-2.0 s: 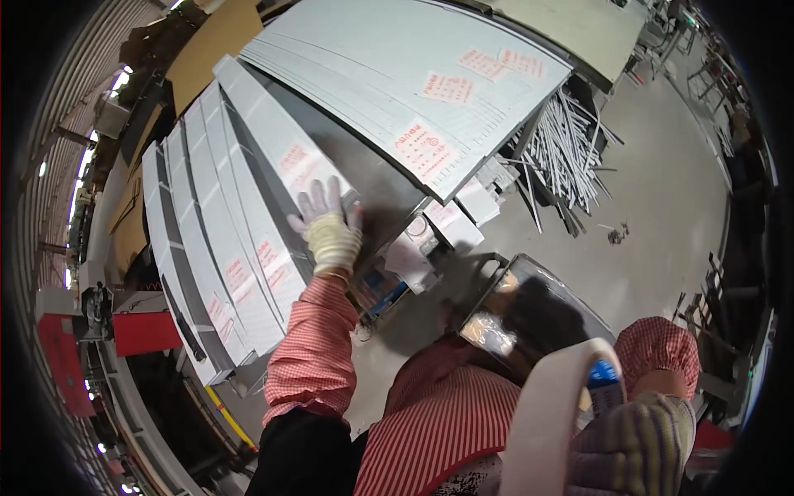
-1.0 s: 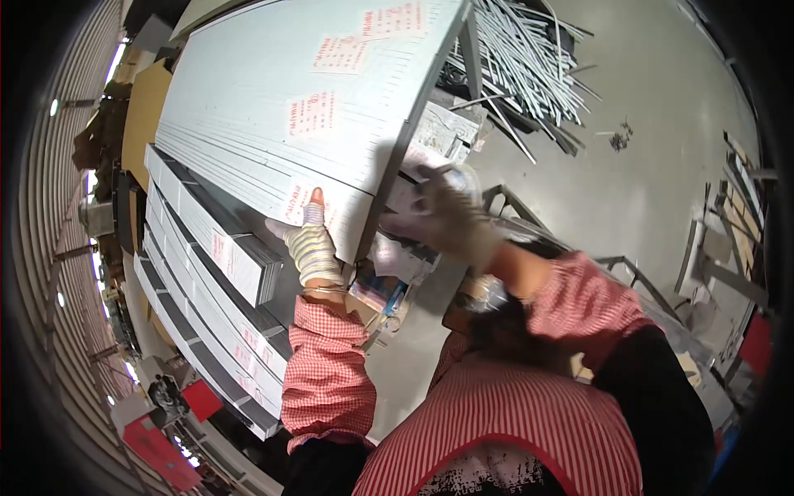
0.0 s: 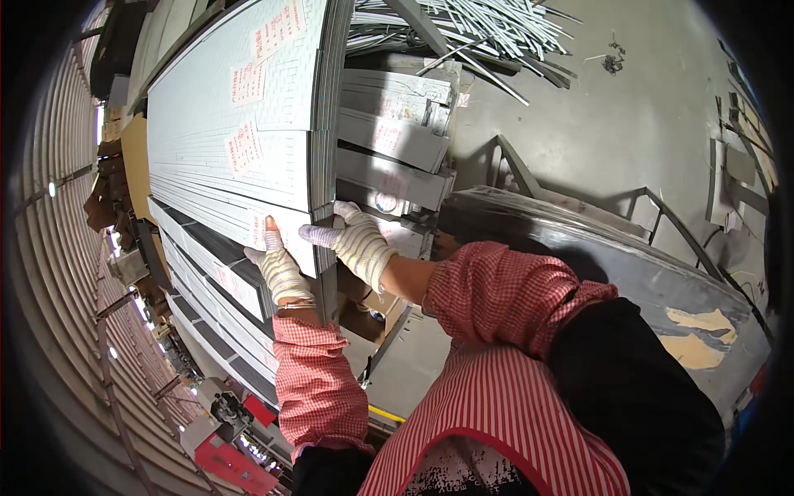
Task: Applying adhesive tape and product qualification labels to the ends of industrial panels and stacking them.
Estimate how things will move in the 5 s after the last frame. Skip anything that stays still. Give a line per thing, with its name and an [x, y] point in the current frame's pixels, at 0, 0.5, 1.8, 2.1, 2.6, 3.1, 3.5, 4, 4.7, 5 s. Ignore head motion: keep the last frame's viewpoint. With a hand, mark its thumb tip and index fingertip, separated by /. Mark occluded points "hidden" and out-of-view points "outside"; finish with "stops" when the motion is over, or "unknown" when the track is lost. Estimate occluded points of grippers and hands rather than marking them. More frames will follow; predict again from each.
roll of white tape with blue core: hidden hidden hidden hidden hidden [391, 182] [392, 161] [387, 167] [379, 178] [371, 186]
fanned stack of long narrow white panels: [217, 208] [214, 215] [233, 232] [237, 225] [232, 232] [222, 237] [224, 236] [227, 237] [221, 244] [217, 253]
right hand: [300, 234]/[313, 215] [300, 236]/[312, 217] [379, 212]/[358, 206] [355, 208]/[348, 190] [366, 232]/[348, 205] [335, 250]/[367, 216] [348, 205]/[360, 182] [361, 219]/[384, 223] [318, 242]/[343, 223] [345, 243]/[366, 216]

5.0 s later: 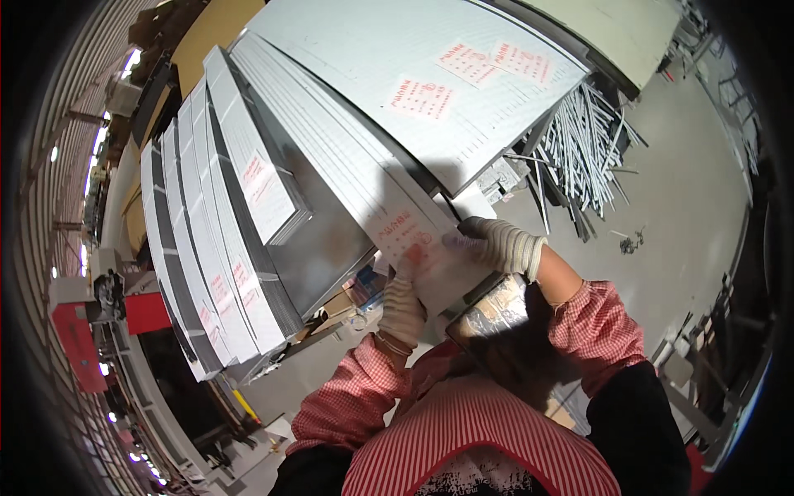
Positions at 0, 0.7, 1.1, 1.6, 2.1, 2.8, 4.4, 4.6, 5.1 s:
roll of white tape with blue core: [492, 218] [526, 225] [520, 215] [394, 271] [506, 214] [488, 77] stops
fanned stack of long narrow white panels: [337, 151] [341, 162] [341, 162] [330, 157] [306, 142] [329, 171] [330, 178] [345, 188] [363, 209]
left hand: [405, 245]/[422, 235] [428, 280]/[390, 258] [418, 283]/[417, 278] [401, 278]/[415, 267] [476, 257]/[438, 208] [488, 334]/[487, 311] [425, 258]/[411, 240] [418, 283]/[422, 267] [411, 268]/[385, 240]
right hand: [442, 241]/[451, 232] [559, 249]/[505, 209] [497, 233]/[490, 224] [445, 299]/[445, 223] [491, 229]/[489, 214] [492, 255]/[492, 226] [450, 255]/[441, 241] [453, 254]/[464, 242] [461, 318]/[492, 251]

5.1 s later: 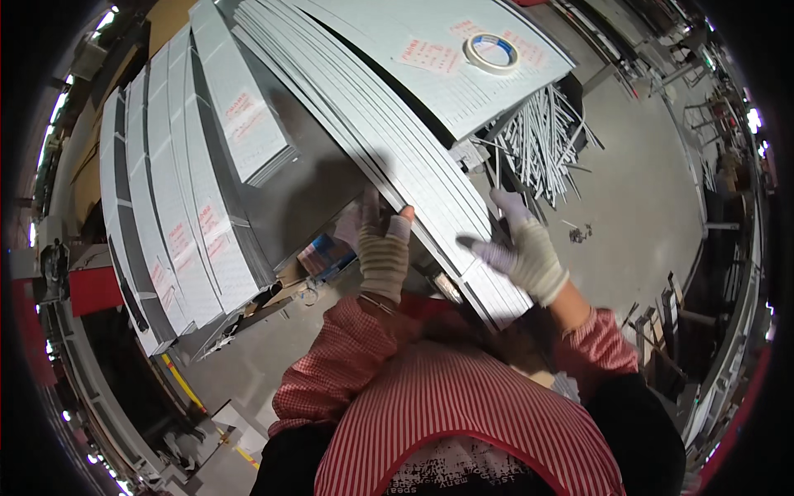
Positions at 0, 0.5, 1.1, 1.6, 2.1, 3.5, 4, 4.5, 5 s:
fanned stack of long narrow white panels: [381, 136] [388, 143] [402, 144] [404, 142] [401, 150] [403, 151] [396, 143] [390, 142] [387, 141]
left hand: [405, 211]/[376, 186] [448, 251]/[400, 214] [470, 271]/[460, 252] [449, 259]/[447, 245] [447, 255]/[427, 244] [425, 252]/[432, 233] [433, 245]/[433, 238] [441, 237]/[427, 241] [430, 245]/[419, 243]
right hand: [471, 250]/[492, 194] [473, 290]/[501, 234] [481, 282]/[515, 229] [478, 285]/[512, 230] [475, 283]/[509, 228] [467, 320]/[484, 294] [462, 322]/[474, 299] [459, 265]/[492, 212] [454, 262]/[487, 206]

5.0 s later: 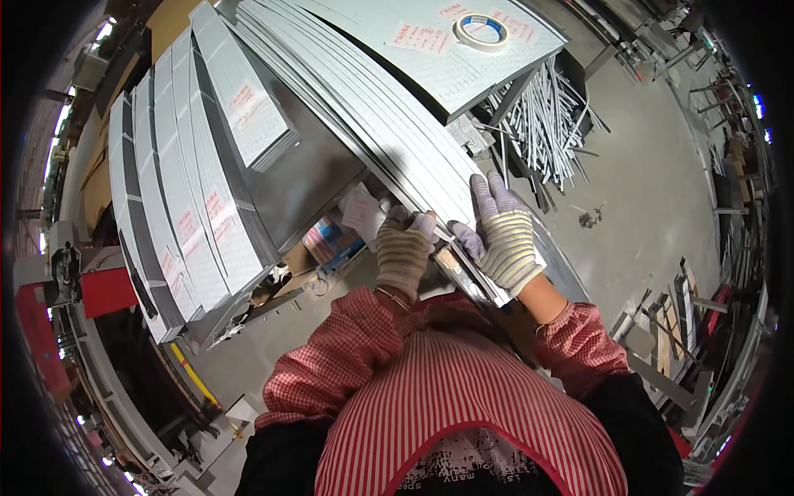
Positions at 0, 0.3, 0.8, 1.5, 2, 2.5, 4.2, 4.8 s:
fanned stack of long narrow white panels: [382, 122] [385, 123] [385, 131] [394, 136] [384, 132] [385, 120] [390, 117] [392, 126]
left hand: [430, 221]/[419, 220] [432, 221]/[422, 216] [443, 230]/[443, 231] [445, 230]/[435, 244] [436, 216]/[433, 231] [395, 175]/[393, 181] [407, 199]/[404, 183] [404, 173]/[406, 176]
right hand: [453, 234]/[482, 177] [462, 227]/[485, 177] [467, 273]/[479, 246] [459, 269]/[475, 253] [474, 219]/[491, 208] [450, 258]/[467, 187] [453, 172]/[460, 160] [456, 187]/[470, 156]

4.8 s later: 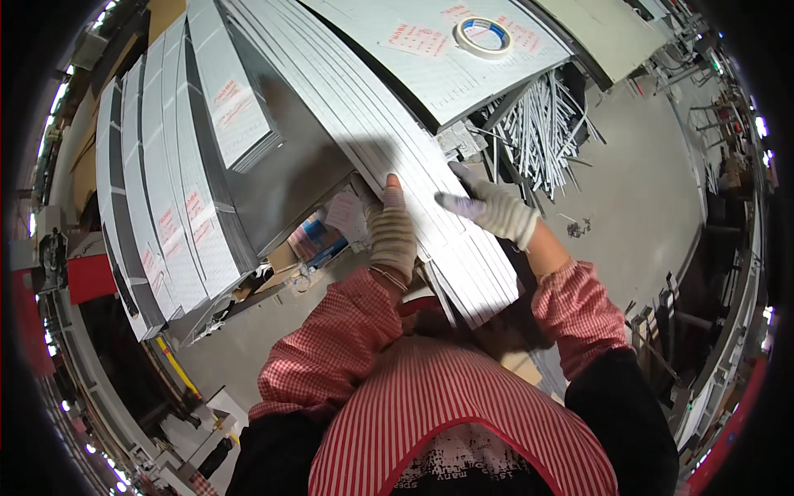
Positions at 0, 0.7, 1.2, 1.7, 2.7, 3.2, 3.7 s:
fanned stack of long narrow white panels: [377, 131] [371, 133] [361, 120] [374, 118] [358, 115] [365, 116] [364, 107]
left hand: [387, 182]/[389, 183] [404, 185]/[360, 175] [394, 184]/[356, 176] [408, 185]/[379, 180] [385, 160]/[350, 163] [385, 165]/[338, 142] [301, 43]/[269, 56]
right hand: [439, 203]/[458, 167] [473, 244]/[473, 215] [457, 257]/[469, 204] [435, 218]/[456, 180] [418, 256]/[440, 158] [430, 241]/[427, 193] [428, 251]/[427, 202]

